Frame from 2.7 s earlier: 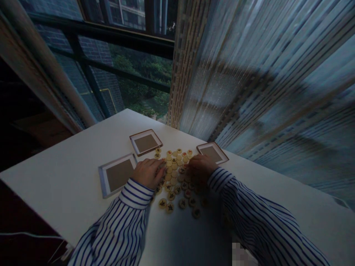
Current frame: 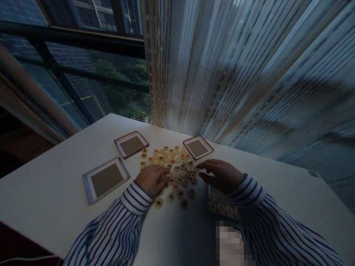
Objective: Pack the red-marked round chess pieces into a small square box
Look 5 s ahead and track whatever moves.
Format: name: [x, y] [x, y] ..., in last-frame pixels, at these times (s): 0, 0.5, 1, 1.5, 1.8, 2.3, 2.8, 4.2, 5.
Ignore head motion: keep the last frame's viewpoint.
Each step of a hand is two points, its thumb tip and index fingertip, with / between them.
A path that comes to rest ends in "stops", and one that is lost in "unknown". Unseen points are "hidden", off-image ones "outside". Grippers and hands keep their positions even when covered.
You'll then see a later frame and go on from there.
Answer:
left hand: [166, 177]/[168, 172] [172, 176]/[176, 172] [175, 175]/[177, 173] [176, 176]/[177, 174] [176, 176]/[178, 172] [176, 170]/[179, 166] [177, 169]/[176, 166] [176, 177]/[175, 176] [160, 163]/[161, 161]
right hand: [200, 174]/[195, 170] [204, 175]/[198, 169] [201, 175]/[196, 170] [195, 171]/[191, 167] [194, 172]/[189, 169] [193, 172]/[188, 168] [193, 172]/[188, 168] [192, 174]/[187, 169] [183, 178]/[181, 178]

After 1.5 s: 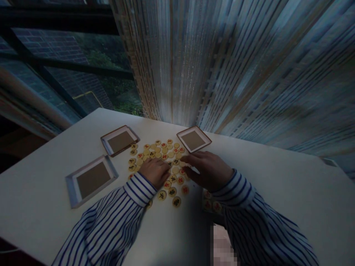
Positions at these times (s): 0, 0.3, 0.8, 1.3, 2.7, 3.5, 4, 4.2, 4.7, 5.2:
left hand: [168, 173]/[169, 170] [168, 172]/[170, 168] [164, 167]/[168, 163] [164, 167]/[163, 164] [167, 173]/[167, 172] [147, 161]/[150, 158] [146, 158]/[147, 155] stops
right hand: [185, 168]/[181, 164] [184, 169]/[180, 165] [183, 169]/[179, 164] [183, 169]/[179, 164] [183, 171]/[178, 166] [175, 175]/[173, 175] [174, 172]/[175, 172] [173, 171]/[173, 170] [172, 170]/[171, 164] [174, 172]/[175, 172]

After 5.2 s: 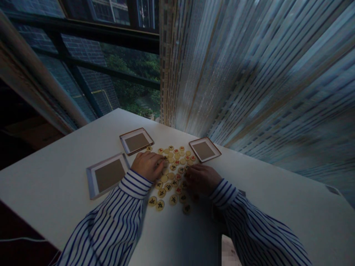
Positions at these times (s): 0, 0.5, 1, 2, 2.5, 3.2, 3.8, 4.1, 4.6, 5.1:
left hand: [164, 162]/[162, 160] [164, 162]/[163, 160] [166, 165]/[166, 162] [168, 166]/[169, 164] [169, 167]/[169, 165] [169, 167]/[169, 165] [166, 172]/[169, 170] [167, 174]/[171, 172] [167, 171]/[170, 168] [167, 171]/[169, 168]
right hand: [187, 179]/[187, 179] [188, 179]/[188, 178] [200, 159]/[199, 159] [196, 174]/[194, 178] [195, 174]/[194, 177] [196, 171]/[194, 168] [197, 176]/[194, 176] [197, 177]/[195, 177] [194, 166]/[191, 164] [190, 164]/[190, 164]

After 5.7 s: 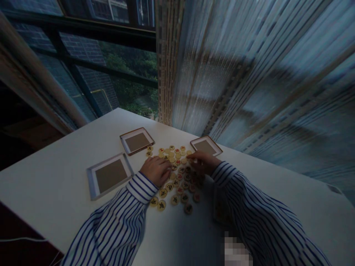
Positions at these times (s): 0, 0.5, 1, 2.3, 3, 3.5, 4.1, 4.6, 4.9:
left hand: [169, 170]/[170, 167] [169, 170]/[170, 167] [168, 173]/[172, 170] [171, 178]/[175, 176] [173, 172]/[178, 164] [173, 173]/[176, 168] [172, 177]/[173, 174] [171, 177]/[172, 176] [172, 178]/[172, 177]
right hand: [191, 163]/[186, 160] [194, 165]/[193, 162] [194, 167]/[193, 167] [197, 166]/[193, 164] [198, 169]/[194, 165] stops

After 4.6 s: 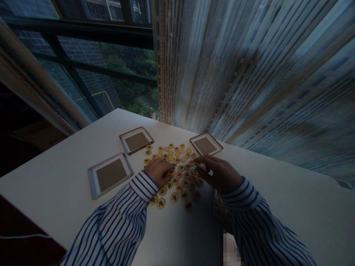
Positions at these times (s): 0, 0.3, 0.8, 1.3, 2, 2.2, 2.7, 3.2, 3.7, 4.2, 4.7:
red-marked round chess piece: hidden hidden hidden hidden hidden [186, 144] [187, 147] [188, 151] [189, 153] hidden hidden
left hand: [171, 175]/[172, 174] [171, 176]/[171, 175] [164, 166]/[167, 163] [163, 166]/[167, 163] [164, 166]/[168, 163] [164, 166]/[168, 163] [164, 166]/[167, 163] [164, 166]/[167, 163] [163, 166]/[167, 163] [163, 166]/[167, 162] [165, 164]/[168, 159]
right hand: [198, 168]/[193, 164] [199, 168]/[193, 163] [197, 154]/[196, 154] [188, 149]/[189, 149] [187, 151]/[188, 148] [186, 148]/[184, 143] [186, 149]/[187, 147] [188, 151]/[189, 151] [190, 152]/[190, 152] [186, 161]/[182, 158] [185, 162]/[181, 160]

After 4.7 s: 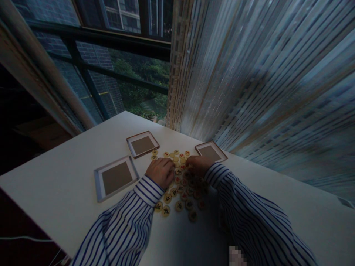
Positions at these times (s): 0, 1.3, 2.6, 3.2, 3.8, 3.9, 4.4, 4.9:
round wooden chess piece: hidden [192, 157] [188, 167] hidden hidden hidden hidden hidden
left hand: [172, 171]/[174, 166] [172, 169]/[173, 164] [166, 165]/[166, 161] [153, 181]/[156, 175] [149, 229]/[151, 205] [151, 227]/[152, 204] [155, 171]/[160, 169] [151, 172]/[155, 169]
right hand: [190, 170]/[185, 168] [193, 158]/[189, 156] [190, 170]/[189, 170] [185, 184]/[180, 182] [177, 211]/[169, 202] [177, 210]/[170, 202] [174, 191]/[172, 189] [169, 188]/[169, 186]

